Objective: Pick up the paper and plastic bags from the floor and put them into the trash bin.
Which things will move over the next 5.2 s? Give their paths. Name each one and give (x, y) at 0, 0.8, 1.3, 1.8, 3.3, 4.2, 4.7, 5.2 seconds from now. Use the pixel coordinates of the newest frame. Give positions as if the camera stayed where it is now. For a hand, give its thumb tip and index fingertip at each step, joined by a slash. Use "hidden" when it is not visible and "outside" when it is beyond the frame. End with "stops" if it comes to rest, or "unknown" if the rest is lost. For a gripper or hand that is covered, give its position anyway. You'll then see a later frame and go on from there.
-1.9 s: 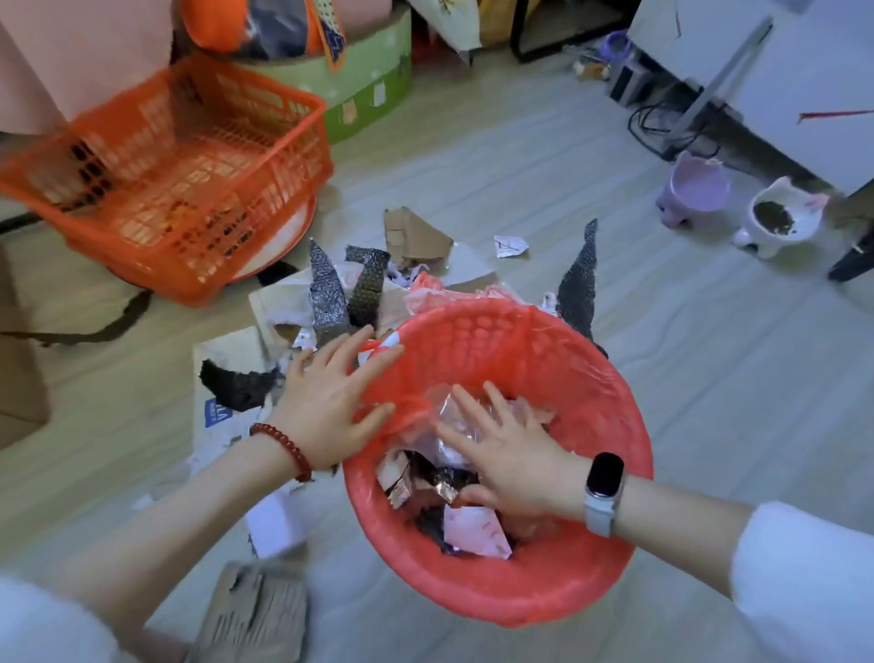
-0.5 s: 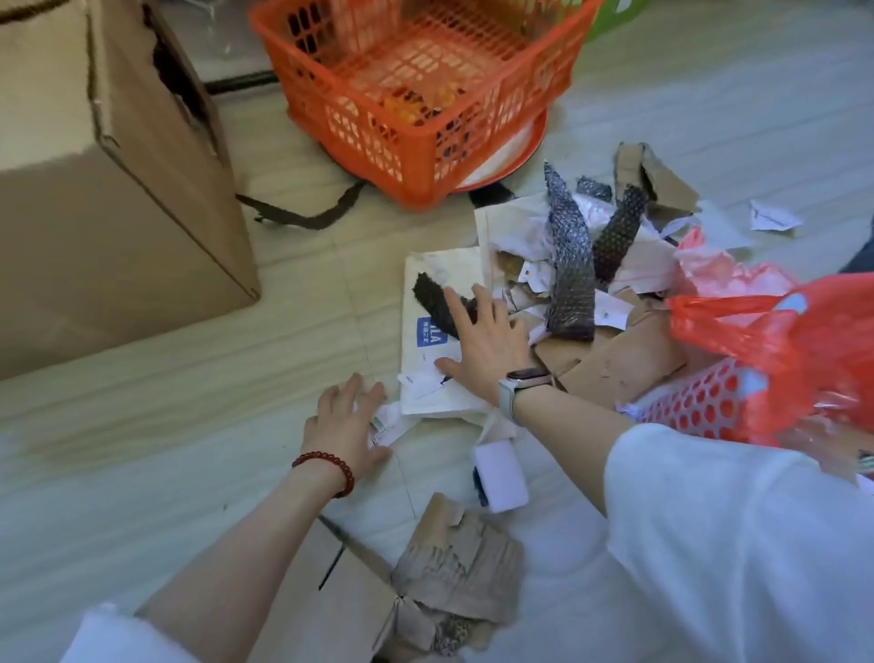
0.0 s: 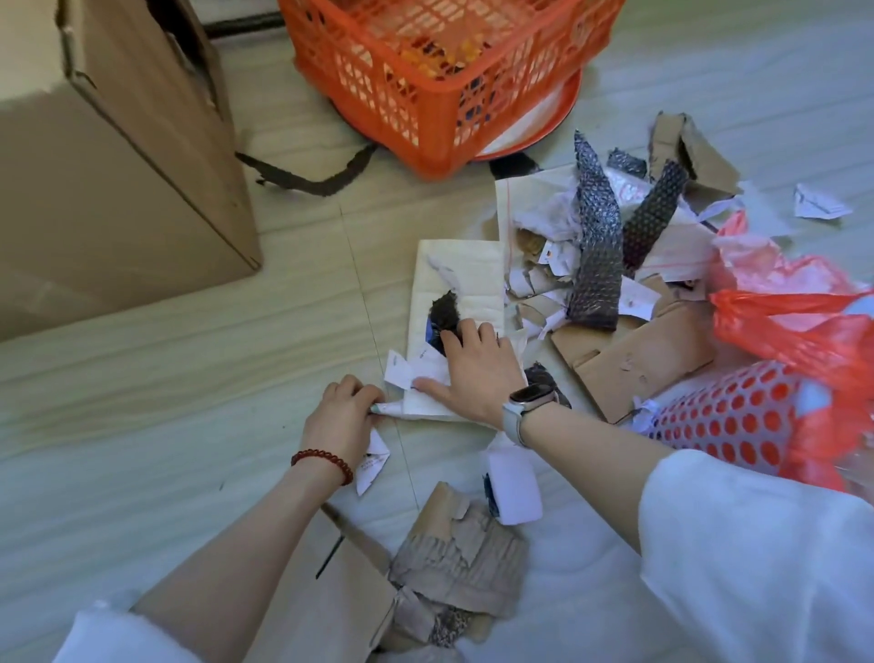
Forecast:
white bag with blue HLA logo: (456, 325) (456, 325) (456, 325) (456, 325) (456, 325) (427, 348) (486, 246) outside
short black plastic scrap: (444, 321) (553, 408) (535, 385) hidden hidden hidden hidden outside
small white paper scraps: (378, 435) (367, 422) (398, 397) (371, 446) (377, 464) (372, 340) (391, 317) outside
white tissue scrap: (511, 407) (516, 392) (515, 391) (538, 369) (520, 392) (478, 394) (559, 286) outside
left hand: (365, 407)/(376, 399) (341, 422)/(362, 406) (386, 411)/(397, 375) (378, 410)/(366, 412) (391, 457)/(361, 425) (400, 338)/(361, 321) (389, 269)/(398, 279) outside
right hand: (422, 374)/(450, 342) (537, 339)/(512, 334) (515, 410)/(545, 377) (567, 388)/(545, 371) (519, 372)/(524, 352) (455, 368)/(460, 357) (530, 276)/(522, 213) outside

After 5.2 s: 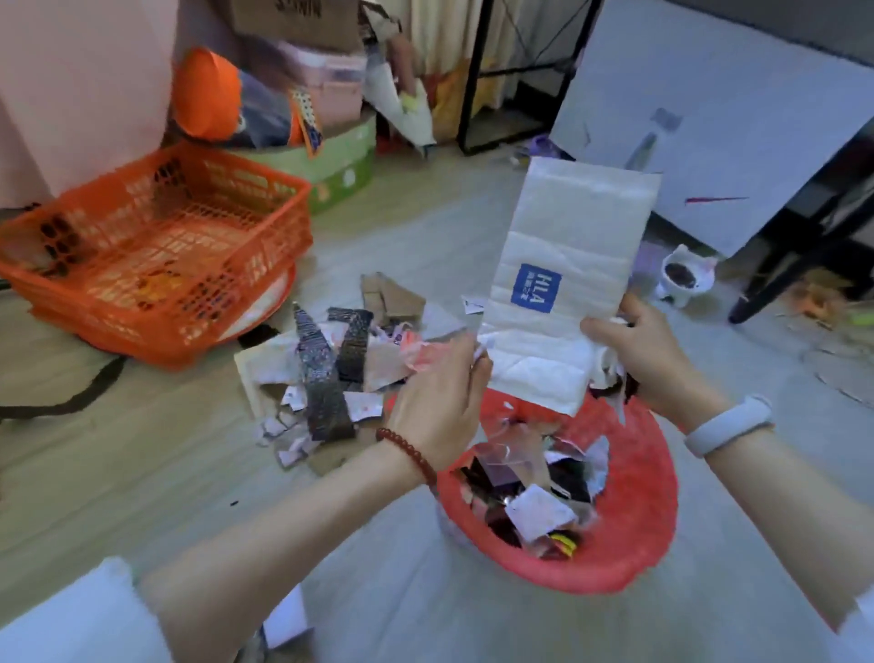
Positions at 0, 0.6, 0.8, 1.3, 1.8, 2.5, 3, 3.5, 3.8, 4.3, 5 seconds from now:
trash bin with red liner: (553, 485) (553, 485) (553, 485) (553, 485) (553, 485) (553, 485) (553, 485) (553, 485) (559, 464) (661, 435) (688, 351)
white bag with blue HLA logo: (564, 284) (501, 414) (498, 460) (507, 467) (516, 490) (705, 355) stops
short black plastic scrap: (617, 390) (603, 455) hidden hidden hidden hidden (694, 363) stops
white tissue scrap: (605, 362) (634, 473) hidden hidden hidden hidden hidden hidden hidden hidden hidden
white foam block: (285, 618) (285, 618) (285, 618) (285, 618) (285, 618) (285, 618) (291, 604) (394, 337) (547, 429) (671, 322) (671, 322)
left hand: (490, 350)/(482, 363) (445, 383)/(436, 354) (447, 396)/(440, 351) (444, 391)/(444, 342) (443, 394)/(444, 346) (261, 376)/(271, 364) (204, 595)/(217, 580) (314, 416)/(325, 402) (472, 420)/(460, 369) (594, 361)/(594, 325) (650, 322)/(635, 299)
right hand: (581, 326)/(577, 287) (562, 469)/(534, 434) (538, 496)/(497, 450) (471, 458)/(463, 419) (461, 506)/(457, 450) (335, 351)/(320, 340) (254, 597)/(282, 552) (389, 319)/(383, 304) (565, 367)/(559, 362) (736, 371)/(730, 345) (701, 389)/(679, 354)

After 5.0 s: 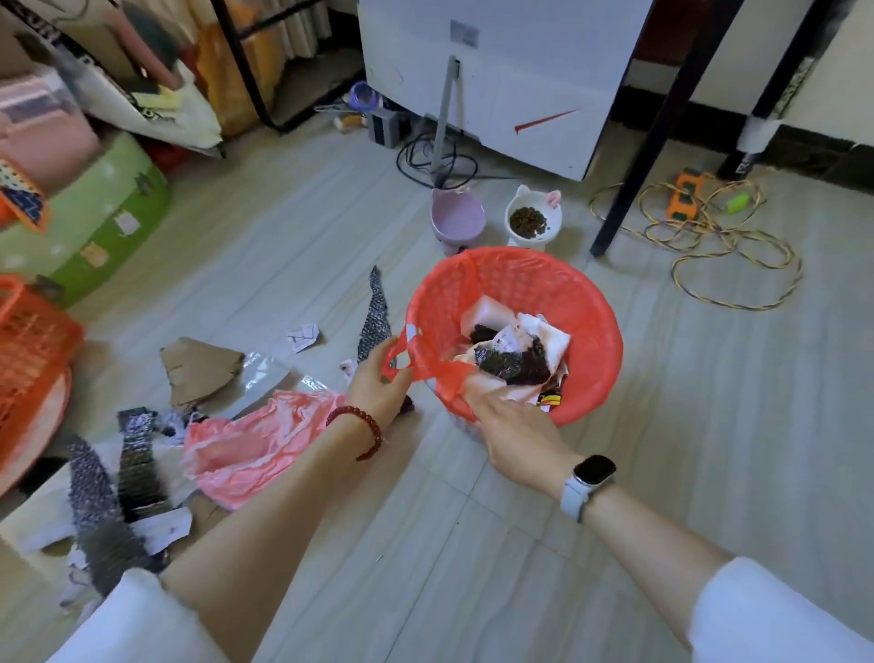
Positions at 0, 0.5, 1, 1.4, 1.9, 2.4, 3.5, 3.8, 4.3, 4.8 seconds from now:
pink plastic bag: (259, 446) (289, 446) (298, 463) (302, 428) (281, 425) (419, 242) (496, 352) (499, 340) stops
long black bubble wrap strip: (374, 323) (374, 323) (374, 323) (374, 323) (374, 323) (374, 323) (374, 323) (374, 323) (371, 351) (306, 407)
left hand: (409, 366)/(399, 334) (230, 457)/(221, 426) (283, 466)/(237, 422) (272, 419)/(279, 385) (249, 374)/(273, 372) (335, 269)/(343, 253) (400, 290)/(400, 268) (270, 317)/(283, 305) (226, 422)/(239, 410) (251, 446)/(264, 434)
right hand: (486, 422)/(463, 382) (335, 458)/(308, 408) (300, 429)/(295, 428) (297, 408)/(283, 419) (219, 443)/(261, 370) (361, 258)/(388, 230) (463, 314)/(458, 300) (330, 310)/(321, 303) (333, 406)/(346, 375) (317, 520)/(300, 459)

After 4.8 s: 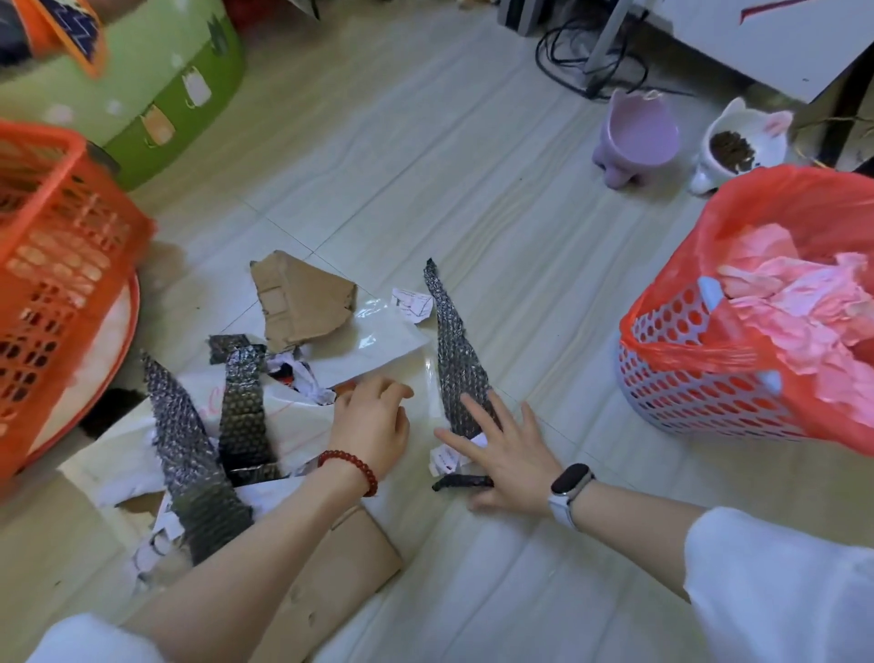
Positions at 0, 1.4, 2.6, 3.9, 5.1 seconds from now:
long black bubble wrap strip: (459, 366) (471, 459) (471, 417) (438, 394) (492, 407)
clear plastic wrapper: (376, 339) (376, 339) (376, 339) (382, 335) (415, 330)
left hand: (393, 410)/(406, 395) (478, 400)/(477, 404) (451, 415)/(470, 425) (359, 367)/(377, 352) (386, 319)/(423, 282)
right hand: (469, 513)/(442, 430) (498, 428)/(472, 392) (481, 378)/(464, 357) (444, 366)/(458, 355) (519, 387)/(486, 368)

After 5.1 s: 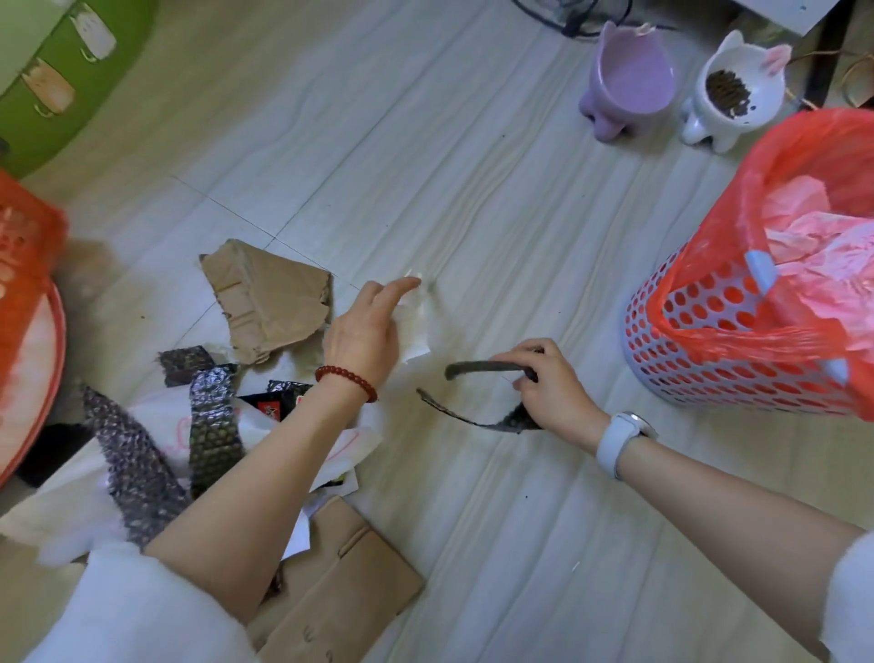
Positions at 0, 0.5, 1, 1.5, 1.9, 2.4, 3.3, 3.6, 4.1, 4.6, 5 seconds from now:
long black bubble wrap strip: (498, 399) (426, 424) (396, 482) (403, 497) (413, 482) (406, 427) (233, 551) (241, 541) (250, 530) (344, 548) (345, 542)
wide pointed bubble wrap strip: (134, 468) (134, 468) (159, 463) (164, 469) (187, 458) (187, 477) (76, 651) (142, 590) (153, 578) (121, 610) (114, 641)
dark bubble wrap strip: (214, 427) (214, 427) (214, 427) (214, 427) (251, 445) (223, 572) hidden hidden hidden hidden hidden
clear plastic wrapper: (408, 325) (241, 415) (224, 630) (238, 625) outside (217, 642) outside outside outside (103, 657) outside
crumpled white papers and tags: (298, 530) (298, 530) (298, 530) (298, 530) (298, 530) (298, 530) (298, 530) (205, 574) (219, 561) (314, 484) (294, 484)
flat brown cardboard piece: (339, 588) (339, 588) (339, 588) (339, 588) (339, 588) (339, 588) (339, 588) (339, 588) (349, 604) (363, 593) (363, 593)
left hand: (375, 316)/(413, 270) (263, 382)/(259, 403) (200, 493)/(143, 467) (199, 523)/(166, 514) (263, 543)/(182, 492) (172, 505)/(157, 548) (64, 576)/(65, 620) (176, 583)/(124, 521) (178, 568)/(158, 538) (104, 569)/(75, 620) (71, 611)/(67, 638)
right hand: (528, 378)/(490, 360) (396, 383)/(421, 408) (417, 511)/(395, 456) (434, 498)/(412, 473) (468, 496)/(429, 485) (426, 426)/(382, 419) (191, 540)/(272, 535) (219, 662)/(214, 576) (255, 578)/(242, 545) (299, 499)/(308, 502) (285, 498)/(227, 484)

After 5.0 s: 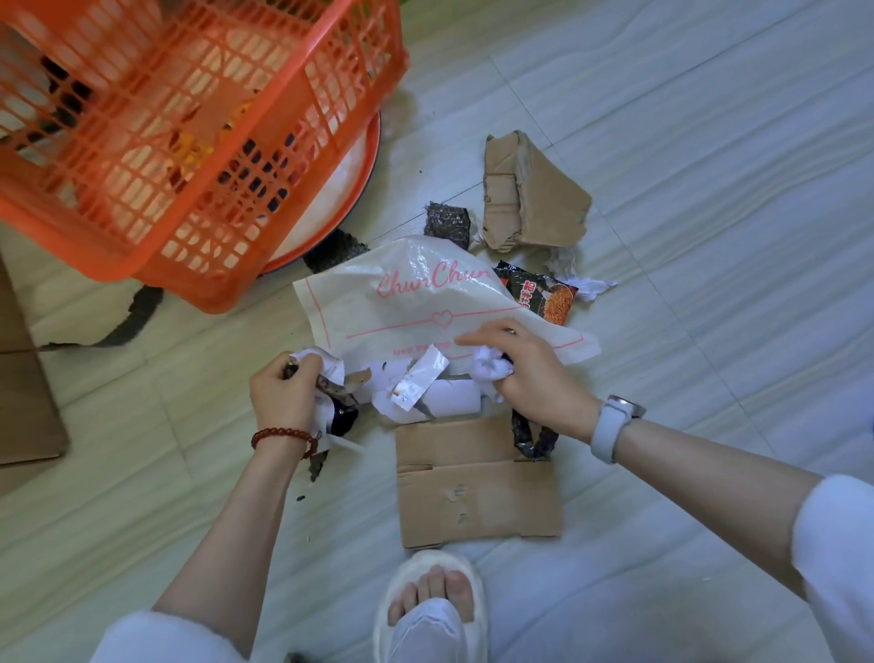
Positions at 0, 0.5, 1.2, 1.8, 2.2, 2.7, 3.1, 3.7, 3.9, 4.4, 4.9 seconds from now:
long black bubble wrap strip: (533, 432) (527, 395) (842, 407) outside outside outside outside outside hidden outside outside
wide pointed bubble wrap strip: (328, 403) (350, 393) (362, 383) hidden outside outside stops
clear plastic wrapper: (328, 427) (268, 422) (275, 431) outside outside outside outside outside outside outside outside
crumpled white papers and tags: (489, 365) (424, 397) (489, 394) outside outside outside outside outside outside outside outside
left hand: (318, 366)/(313, 382) (356, 382)/(369, 350) (382, 376)/(376, 361) outside outside outside outside outside outside outside outside
right hand: (495, 371)/(457, 335) (447, 422)/(423, 376) (496, 397)/(499, 356) outside outside outside outside unknown

